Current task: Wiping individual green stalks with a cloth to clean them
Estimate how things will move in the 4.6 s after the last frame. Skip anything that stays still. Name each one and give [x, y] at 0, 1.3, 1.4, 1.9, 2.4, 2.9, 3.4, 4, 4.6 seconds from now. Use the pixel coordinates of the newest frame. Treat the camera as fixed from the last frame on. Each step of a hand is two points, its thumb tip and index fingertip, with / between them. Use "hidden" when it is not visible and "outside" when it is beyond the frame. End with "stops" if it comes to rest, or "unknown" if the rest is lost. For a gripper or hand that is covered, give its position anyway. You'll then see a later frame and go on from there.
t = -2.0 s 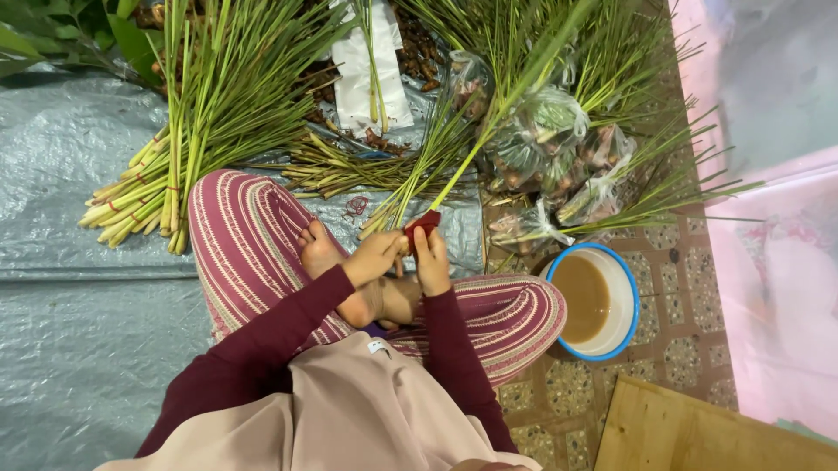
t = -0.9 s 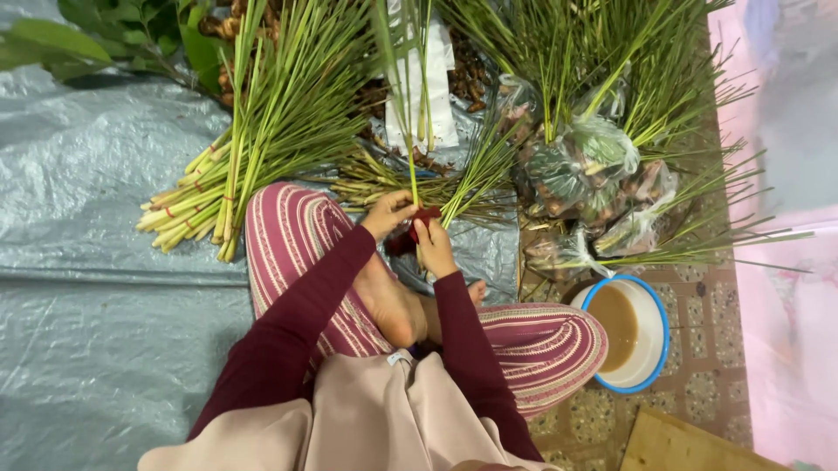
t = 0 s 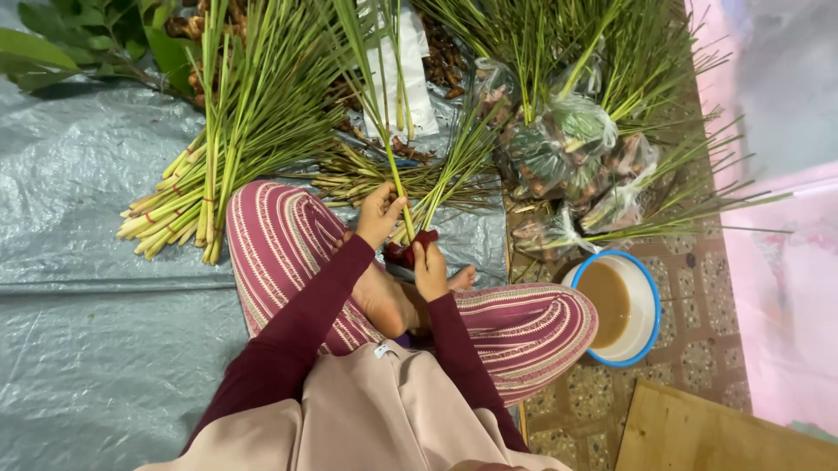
dark red cloth: [411, 247] [478, 241] [472, 238] [446, 235] [437, 236] [459, 242] [460, 248] [443, 243] [433, 249]
thick leafy lemongrass stalk: [385, 132] [433, 123] [446, 124] [425, 137] [409, 152] [386, 148] [404, 145] [429, 148] [410, 142]
left hand: [402, 196]/[405, 195] [448, 180]/[446, 178] [458, 193]/[456, 189] [436, 206]/[437, 203] [429, 203]/[429, 198] [408, 193]/[408, 192] [426, 200]/[426, 198] [447, 211]/[446, 210] [428, 198]/[430, 199]
right hand: [421, 245]/[418, 251] [471, 245]/[465, 230] [458, 243]/[459, 220] [440, 240]/[437, 223] [458, 236]/[443, 231] [470, 246]/[480, 231] [474, 240]/[467, 235] [442, 247]/[430, 250] [436, 255]/[428, 262]

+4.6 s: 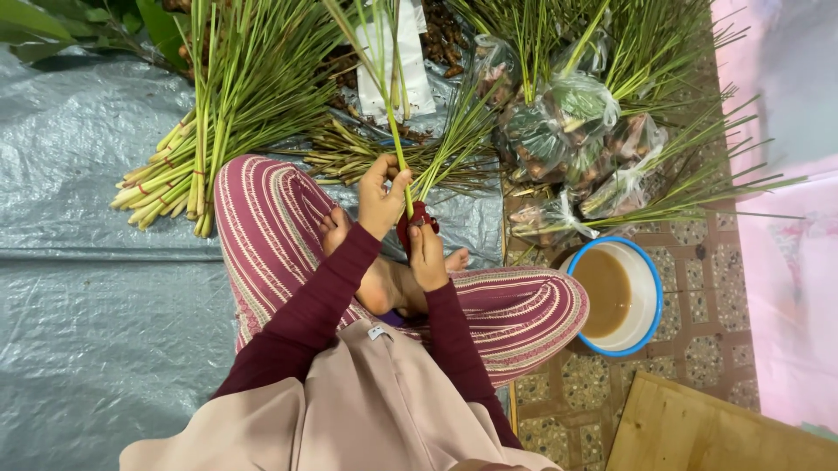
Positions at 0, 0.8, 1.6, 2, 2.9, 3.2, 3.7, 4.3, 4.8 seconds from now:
dark red cloth: [415, 224] [411, 232] [411, 229] [407, 242] [405, 230] [428, 232] [404, 212] [402, 238] [408, 215]
thick leafy lemongrass stalk: [390, 111] [439, 109] [406, 105] [387, 111] [394, 106] [363, 76] [387, 104] [372, 93] [401, 103]
left hand: [407, 169]/[408, 169] [430, 182]/[434, 176] [419, 176]/[422, 174] [404, 162]/[408, 162] [407, 165]/[406, 163] [392, 138]/[390, 137] [405, 161]/[404, 158] [394, 149]/[392, 150] [415, 174]/[413, 171]
right hand: [418, 230]/[411, 238] [424, 220]/[415, 239] [419, 215]/[419, 240] [425, 228]/[415, 254] [415, 226]/[413, 248] [447, 234]/[433, 252] [406, 215]/[412, 229] [418, 232]/[413, 251] [408, 210]/[409, 229]

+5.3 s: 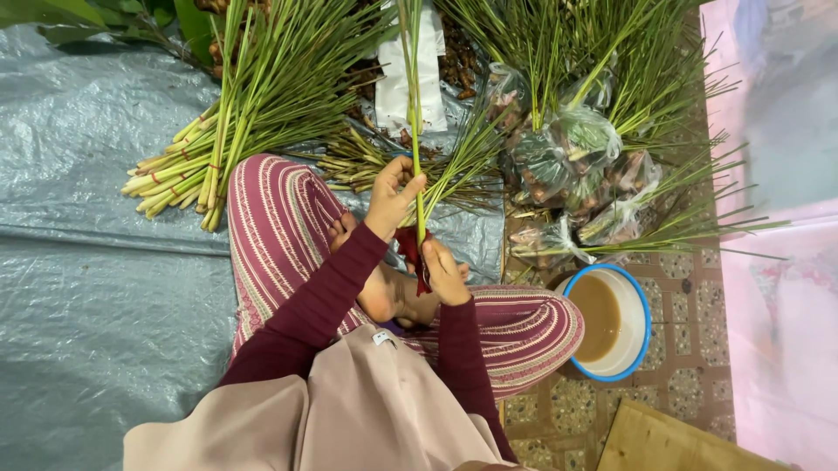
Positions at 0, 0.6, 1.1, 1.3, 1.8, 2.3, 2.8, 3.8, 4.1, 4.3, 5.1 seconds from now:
dark red cloth: [412, 253] [417, 243] [421, 255] [441, 242] [412, 260] [450, 225] [427, 242] [424, 242] [447, 229] [450, 220] [466, 210]
thick leafy lemongrass stalk: [414, 115] [431, 114] [452, 128] [473, 132] [422, 125] [466, 140] [451, 117] [451, 120] [470, 140] [503, 139] [532, 136]
left hand: [425, 174]/[422, 172] [434, 188]/[440, 183] [443, 195]/[449, 193] [456, 213]/[463, 211] [428, 188]/[435, 190] [453, 205]/[446, 194] [435, 194]/[433, 190] [444, 188]/[437, 185] [457, 212]/[451, 199] [425, 198]/[432, 186] [450, 223]/[454, 216]
right hand: [419, 238]/[413, 265] [426, 229]/[421, 255] [433, 247]/[429, 270] [449, 238]/[438, 260] [426, 249]/[423, 270] [437, 231]/[434, 245] [409, 248]/[420, 259] [413, 250]/[422, 263] [445, 230]/[438, 249] [462, 220]/[454, 238] [476, 212]/[466, 225]

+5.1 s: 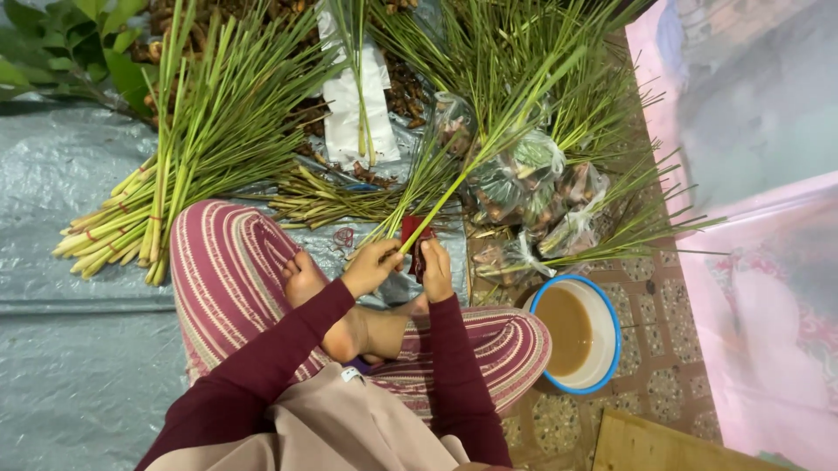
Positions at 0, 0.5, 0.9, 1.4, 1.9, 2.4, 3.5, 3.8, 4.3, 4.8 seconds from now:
dark red cloth: [416, 241] [427, 240] [431, 239] [451, 243] [450, 244] [473, 242] [489, 229] [458, 229] [452, 231] [443, 236]
thick leafy lemongrass stalk: [473, 164] [478, 181] [496, 186] [479, 227] [474, 225] [465, 246] [455, 192] [466, 193] [480, 215] [470, 219]
left hand: [403, 255]/[408, 247] [408, 258]/[412, 249] [415, 271]/[420, 264] [393, 295]/[399, 288] [400, 298]/[402, 303] [377, 308]/[377, 319] [369, 258]/[381, 251] [390, 256]/[397, 244] [390, 265]/[400, 253] [383, 274]/[391, 262]
right hand: [427, 242]/[418, 256] [438, 239]/[432, 256] [450, 225]/[438, 236] [474, 233]/[463, 243] [468, 238]/[462, 249] [494, 234]/[488, 241] [493, 221]/[491, 221] [460, 230]/[456, 235] stops

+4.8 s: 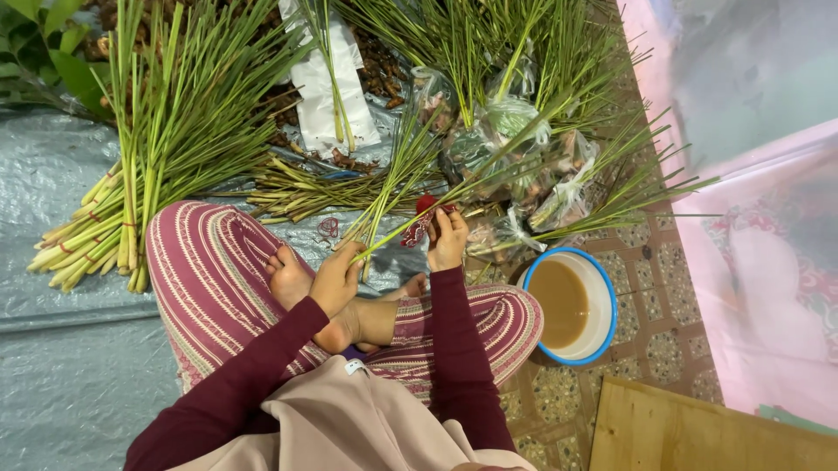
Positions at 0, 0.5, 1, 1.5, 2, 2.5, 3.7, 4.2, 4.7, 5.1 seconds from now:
dark red cloth: [423, 217] [470, 210] [514, 205] [428, 214] [416, 224] [417, 222] [423, 225] [420, 238] stops
thick leafy lemongrass stalk: [448, 198] [425, 231] [345, 238] [391, 194] [434, 203] [437, 213] [313, 85] [332, 71] [324, 28] [300, 43]
left hand: [360, 261]/[368, 248] [320, 286]/[331, 273] [246, 296]/[260, 281] [322, 264]/[329, 245] [357, 284]/[364, 270] [342, 298]/[350, 290] [297, 204]/[304, 190] [330, 156]/[334, 147] [323, 100]/[322, 91] [333, 114]/[322, 100]
right hand: [439, 212]/[439, 213] [484, 196]/[487, 199] [535, 208]/[531, 206] [441, 223]/[440, 219] [430, 218]/[425, 219] [441, 213]/[433, 215] [423, 234]/[431, 236] [408, 261]/[416, 254] stops

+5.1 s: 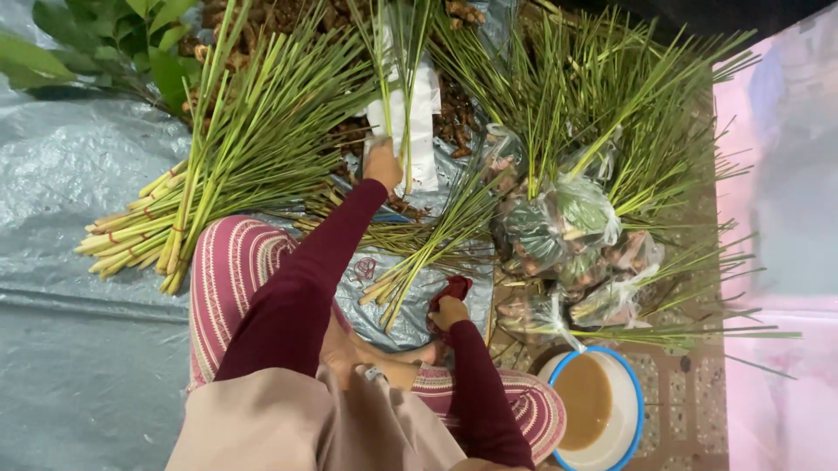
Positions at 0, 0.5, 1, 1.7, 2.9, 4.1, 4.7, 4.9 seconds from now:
dark red cloth: [452, 293] [453, 293] [477, 303] [509, 342] [477, 325] [468, 320] [471, 317] [481, 319]
thick leafy lemongrass stalk: [384, 81] [399, 112] stops
thin lemongrass stalk: hidden hidden hidden hidden [448, 216] [495, 296] [499, 301] [492, 317]
left hand: [398, 160]/[390, 142] [408, 324]/[411, 304] [379, 308]/[383, 295] [371, 275]/[368, 269] [399, 269]/[402, 262] [427, 346]/[429, 338] [415, 365]/[418, 359] [400, 378]/[401, 370]
right hand: [430, 315]/[440, 311] [432, 316]/[443, 310] [493, 309]/[491, 308] [533, 342]/[528, 333] [497, 320]/[492, 330] [477, 312]/[475, 323] [481, 312]/[481, 312] [495, 313]/[494, 314]

